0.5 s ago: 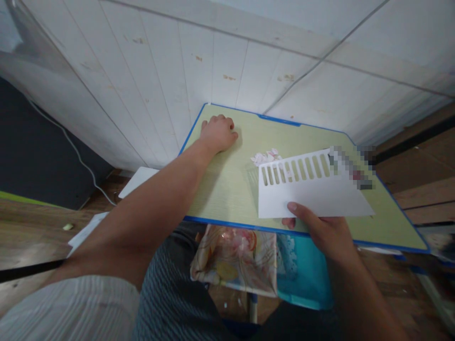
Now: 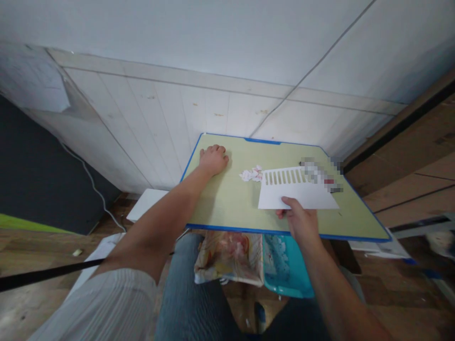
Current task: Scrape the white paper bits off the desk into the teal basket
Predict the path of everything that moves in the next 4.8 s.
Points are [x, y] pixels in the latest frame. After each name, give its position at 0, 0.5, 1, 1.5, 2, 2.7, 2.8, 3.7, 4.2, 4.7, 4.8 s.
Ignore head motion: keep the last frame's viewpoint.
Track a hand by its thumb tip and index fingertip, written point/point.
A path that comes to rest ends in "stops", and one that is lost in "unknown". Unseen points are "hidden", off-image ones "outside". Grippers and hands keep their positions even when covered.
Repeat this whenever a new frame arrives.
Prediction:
white slotted plastic scraper: [294, 190] [322, 184] [306, 183] [312, 172] [259, 156] [304, 182] [312, 182] [322, 203] [322, 202] [313, 185] [307, 184]
left hand: [225, 157]/[225, 152] [223, 185]/[223, 176] [221, 187]/[221, 181] stops
right hand: [280, 196]/[285, 200] [301, 186]/[304, 189] [288, 185]/[289, 199] [295, 179]/[297, 183] [254, 167]/[255, 173] [285, 189]/[289, 204] [288, 189]/[292, 203] [303, 207]/[313, 226] [303, 210]/[313, 226] [292, 190]/[295, 200] [286, 189]/[289, 199]

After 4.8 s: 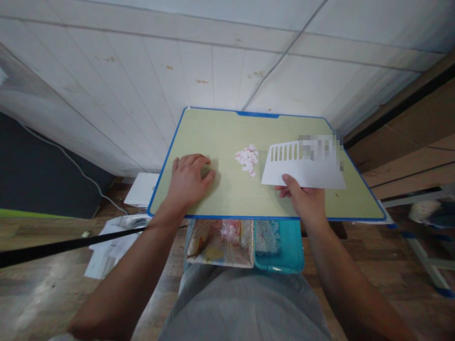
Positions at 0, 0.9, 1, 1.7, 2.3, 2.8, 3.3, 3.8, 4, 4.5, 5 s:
white slotted plastic scraper: [303, 167] [285, 184] [296, 178] [302, 170] [317, 176] [311, 185] [300, 168] [286, 179] [278, 187] [299, 168] [271, 152]
right hand: [279, 172]/[282, 182] [267, 193]/[273, 211] [274, 184]/[278, 199] [280, 177]/[283, 187] [292, 186]/[299, 197] [292, 194]/[303, 211] [278, 176]/[281, 184] [266, 189]/[273, 209] [258, 199]/[268, 222] [274, 178]/[277, 189] [256, 165]/[260, 173]

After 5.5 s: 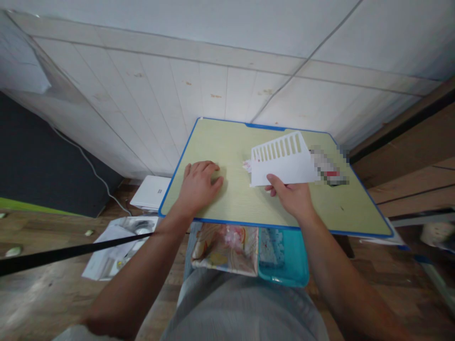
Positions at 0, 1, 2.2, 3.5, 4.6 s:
white slotted plastic scraper: [283, 162] [300, 178] [321, 193] [313, 177] [329, 186]
right hand: [265, 174]/[271, 185] [282, 187]/[287, 204] [296, 199]/[301, 211] [290, 185]/[292, 197] [303, 191]/[308, 205]

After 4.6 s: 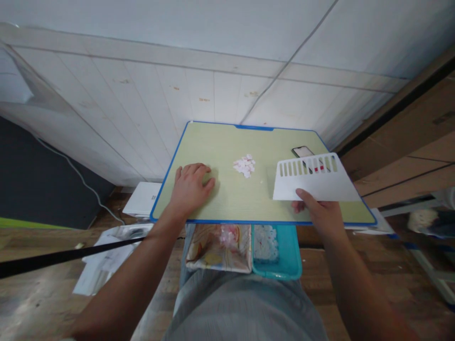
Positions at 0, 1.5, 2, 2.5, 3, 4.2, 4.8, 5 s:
white slotted plastic scraper: [314, 181] [294, 174] [285, 168] [291, 173] [281, 180] [315, 188] [312, 192] [312, 177]
left hand: [210, 179]/[211, 173] [208, 174]/[209, 173] [213, 164]/[213, 163] [228, 146]/[229, 144] [221, 145]/[223, 140] [223, 156]/[218, 146] [205, 176]/[202, 165] [205, 175]/[202, 166]
right hand: [291, 187]/[297, 200] [276, 182]/[276, 186] [273, 178]/[274, 185] [269, 182]/[271, 199] [260, 191]/[269, 214] [292, 197]/[297, 204] [291, 197]/[297, 214] [288, 186]/[292, 202]

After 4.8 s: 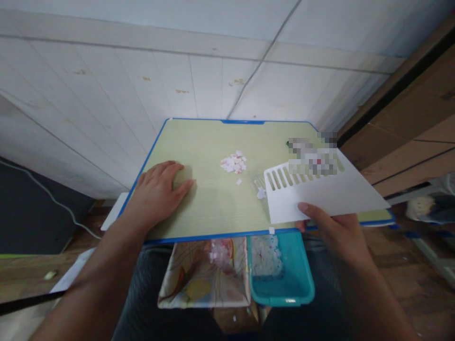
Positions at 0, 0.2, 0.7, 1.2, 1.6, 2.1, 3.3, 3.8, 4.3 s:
white slotted plastic scraper: [320, 189] [317, 172] [318, 183] [314, 180] [321, 181] [323, 187] [321, 191] [314, 171] [317, 181]
small cluster of white paper bits: [262, 193] [262, 193] [261, 214] [254, 197] [256, 196] [256, 196] [256, 196] [258, 195] [266, 220]
right hand: [294, 199]/[303, 219] [289, 185]/[294, 204] [287, 194]/[295, 216] [285, 191]/[290, 209] [292, 191]/[296, 211] [293, 196]/[302, 220] [295, 204]/[308, 222] [287, 184]/[293, 202] [289, 192]/[303, 214]

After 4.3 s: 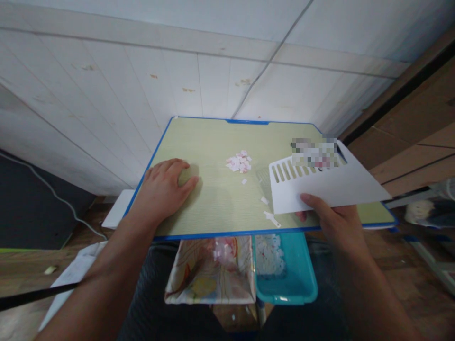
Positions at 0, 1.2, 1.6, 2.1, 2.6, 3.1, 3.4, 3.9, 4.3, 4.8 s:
white slotted plastic scraper: [323, 182] [316, 175] [325, 181] [336, 189] [326, 194] [320, 197] [327, 184] [305, 176] [288, 185] [281, 193]
right hand: [295, 192]/[308, 214] [291, 188]/[297, 208] [298, 191]/[302, 213] [307, 200]/[310, 217] [299, 205]/[308, 222] [298, 206]/[305, 218] [300, 197]/[307, 212] [280, 188]/[286, 203] [266, 201]/[271, 209] [257, 208]/[267, 220]

